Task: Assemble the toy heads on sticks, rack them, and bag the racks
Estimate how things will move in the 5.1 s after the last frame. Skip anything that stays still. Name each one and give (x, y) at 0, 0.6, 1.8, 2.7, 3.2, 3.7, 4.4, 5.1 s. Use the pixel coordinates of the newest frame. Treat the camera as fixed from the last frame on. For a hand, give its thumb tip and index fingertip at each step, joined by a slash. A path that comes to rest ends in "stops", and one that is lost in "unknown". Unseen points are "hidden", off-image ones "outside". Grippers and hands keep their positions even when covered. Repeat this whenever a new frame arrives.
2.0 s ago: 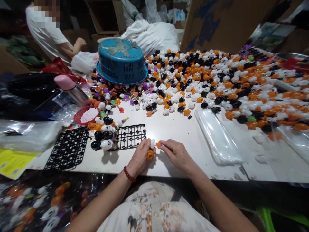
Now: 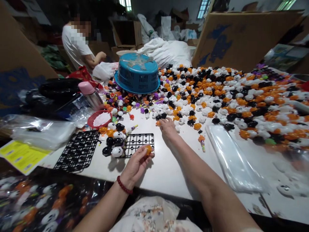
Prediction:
orange pumpkin head: (148, 150) (154, 154) (165, 165) (172, 168) (174, 158) (176, 156) (180, 153) (180, 153)
stick with orange collar: (202, 142) (202, 142) (202, 142) (202, 142) (202, 142) (203, 140) (203, 139) (204, 153)
white ghost head: (177, 129) (177, 129) (177, 129) (177, 129) (177, 129) (177, 129) (180, 129) (187, 153)
stick with orange collar: (159, 123) (169, 151) (173, 166) (174, 169) (180, 160) (182, 150) (181, 147) (181, 147)
left hand: (148, 149)/(149, 147) (154, 148)/(156, 145) (163, 154)/(161, 162) (170, 156)/(165, 166) (169, 149)/(167, 158) (174, 154)/(173, 154) (186, 130)/(184, 129) (191, 141)/(190, 150)
right hand: (162, 125)/(160, 122) (172, 154)/(169, 152) (173, 166)/(167, 163) (173, 168)/(167, 166) (182, 164)/(178, 158) (199, 146)/(197, 144) (198, 140)/(195, 134) (196, 156)/(194, 148)

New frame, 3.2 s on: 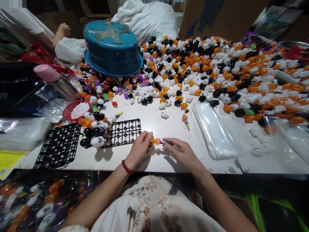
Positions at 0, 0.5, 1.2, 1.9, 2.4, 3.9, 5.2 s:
orange pumpkin head: (153, 141) (155, 139) (159, 135) stops
stick with orange collar: (186, 121) (187, 119) (186, 118) (183, 131) (185, 140) (184, 146) (182, 147)
white ghost head: (165, 115) (165, 115) (165, 111) (170, 134) (173, 137) hidden hidden
stick with orange collar: (160, 142) (169, 130) (174, 128) stops
left hand: (153, 133)/(151, 141) (159, 137)/(159, 136) (170, 112)/(169, 111) (172, 122)/(173, 130) (176, 129)/(173, 136) (174, 131)/(174, 140) (170, 133)/(170, 141)
right hand: (165, 145)/(162, 140) (184, 126)/(182, 124) (182, 119)/(180, 115) (178, 135)/(176, 128) (179, 142)/(175, 139) (176, 146)/(178, 144) (172, 149)/(175, 146)

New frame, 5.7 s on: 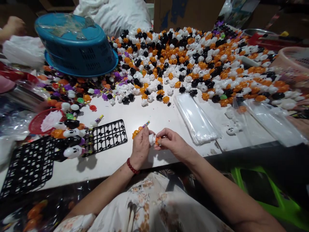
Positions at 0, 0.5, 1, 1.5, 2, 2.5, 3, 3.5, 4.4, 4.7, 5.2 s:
stick with orange collar: (158, 140) (157, 145) (156, 135) (157, 139) (161, 137) (159, 139) (161, 144) (164, 146) (159, 149) stops
white ghost head: (152, 139) (154, 141) (149, 134) (148, 137) (145, 138) hidden hidden hidden (151, 146) (153, 146) (153, 148)
left hand: (148, 126)/(154, 136) (153, 133)/(156, 139) (148, 123)/(153, 130) (145, 123)/(150, 134) (147, 125)/(152, 133) (157, 140)/(157, 138) (159, 148)/(159, 145) (161, 146)/(161, 146) (144, 133)/(152, 139) (146, 134)/(153, 140) (149, 136)/(153, 143)
right hand: (155, 141)/(157, 138) (155, 145)/(158, 140) (153, 140)/(152, 133) (155, 140)/(155, 140) (162, 139)/(161, 137) (163, 143)/(159, 141) (160, 147)/(159, 142) (164, 147)/(164, 143) (155, 151)/(156, 148) stops

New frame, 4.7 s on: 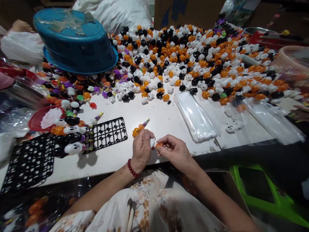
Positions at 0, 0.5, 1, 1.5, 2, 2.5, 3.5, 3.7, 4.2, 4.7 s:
stick with orange collar: (160, 146) (160, 147) (159, 142) (158, 144) (159, 144) (157, 146) (153, 145) (152, 149) (152, 138) (150, 134)
white ghost head: (153, 143) (153, 145) (152, 142) (152, 142) (152, 143) (153, 145) (148, 144) (149, 145) (143, 139) (140, 140)
left hand: (147, 131)/(153, 137) (149, 133)/(153, 140) (153, 133)/(156, 140) (148, 133)/(152, 140) (149, 134)/(153, 141) (149, 135)/(154, 141) (141, 135)/(147, 141) (144, 136)/(149, 142) (140, 129)/(147, 135) (138, 131)/(145, 134)
right hand: (156, 147)/(157, 145) (157, 148)/(156, 146) (156, 144)/(157, 140) (157, 145)/(158, 145) (156, 146)/(157, 145) (157, 145)/(157, 147) (152, 150)/(151, 148) (151, 150)/(149, 151) (158, 138)/(159, 137) (154, 128)/(159, 123)

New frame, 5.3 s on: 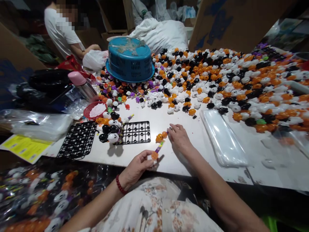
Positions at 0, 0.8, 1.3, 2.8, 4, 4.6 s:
orange pumpkin head: (159, 138) (127, 130) (135, 131) (131, 133) (129, 138) (124, 140)
stick with orange collar: (157, 151) (104, 159) (101, 147) (120, 129) hidden hidden
white ghost head: (152, 160) (106, 164) (113, 150) (111, 132) hidden hidden
stick with orange collar: (167, 133) (131, 138) (136, 139) (133, 141) (133, 144) hidden
left hand: (155, 160)/(156, 155) (111, 168)/(107, 156) (115, 155)/(113, 144) (122, 136)/(123, 132) (121, 135)/(119, 136) (119, 132)/(123, 135)
right hand: (172, 135)/(167, 132) (129, 144)/(133, 146) (135, 147)/(138, 148) (127, 142)/(127, 141) (126, 142)/(128, 143) (127, 145)/(126, 143)

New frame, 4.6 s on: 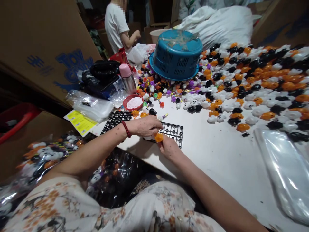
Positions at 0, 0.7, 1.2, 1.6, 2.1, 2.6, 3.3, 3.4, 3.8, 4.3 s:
stick with white collar: (163, 117) (163, 117) (163, 117) (162, 115) (178, 107) (208, 126) (236, 149) (235, 151) (235, 156) (228, 160)
white ghost head: (211, 119) (211, 119) (211, 119) (211, 119) (211, 119) (202, 130) (207, 144) (208, 147) (210, 151) (213, 158)
left hand: (158, 130)/(161, 133) (163, 134)/(159, 137) (163, 139)/(158, 139) (166, 139)/(167, 133) (193, 154)/(197, 147) (208, 138)/(203, 125) (213, 138)/(217, 141) (217, 139)/(218, 144) (221, 142)/(217, 150) (222, 145)/(217, 154)
right hand: (160, 143)/(158, 140) (158, 140)/(157, 140) (158, 142)/(157, 141) (167, 121)/(164, 118) (178, 116)/(177, 110) (211, 127)/(207, 125) (235, 152)/(225, 146) (233, 155)/(224, 147) (234, 159)/(224, 153) (226, 160)/(219, 159)

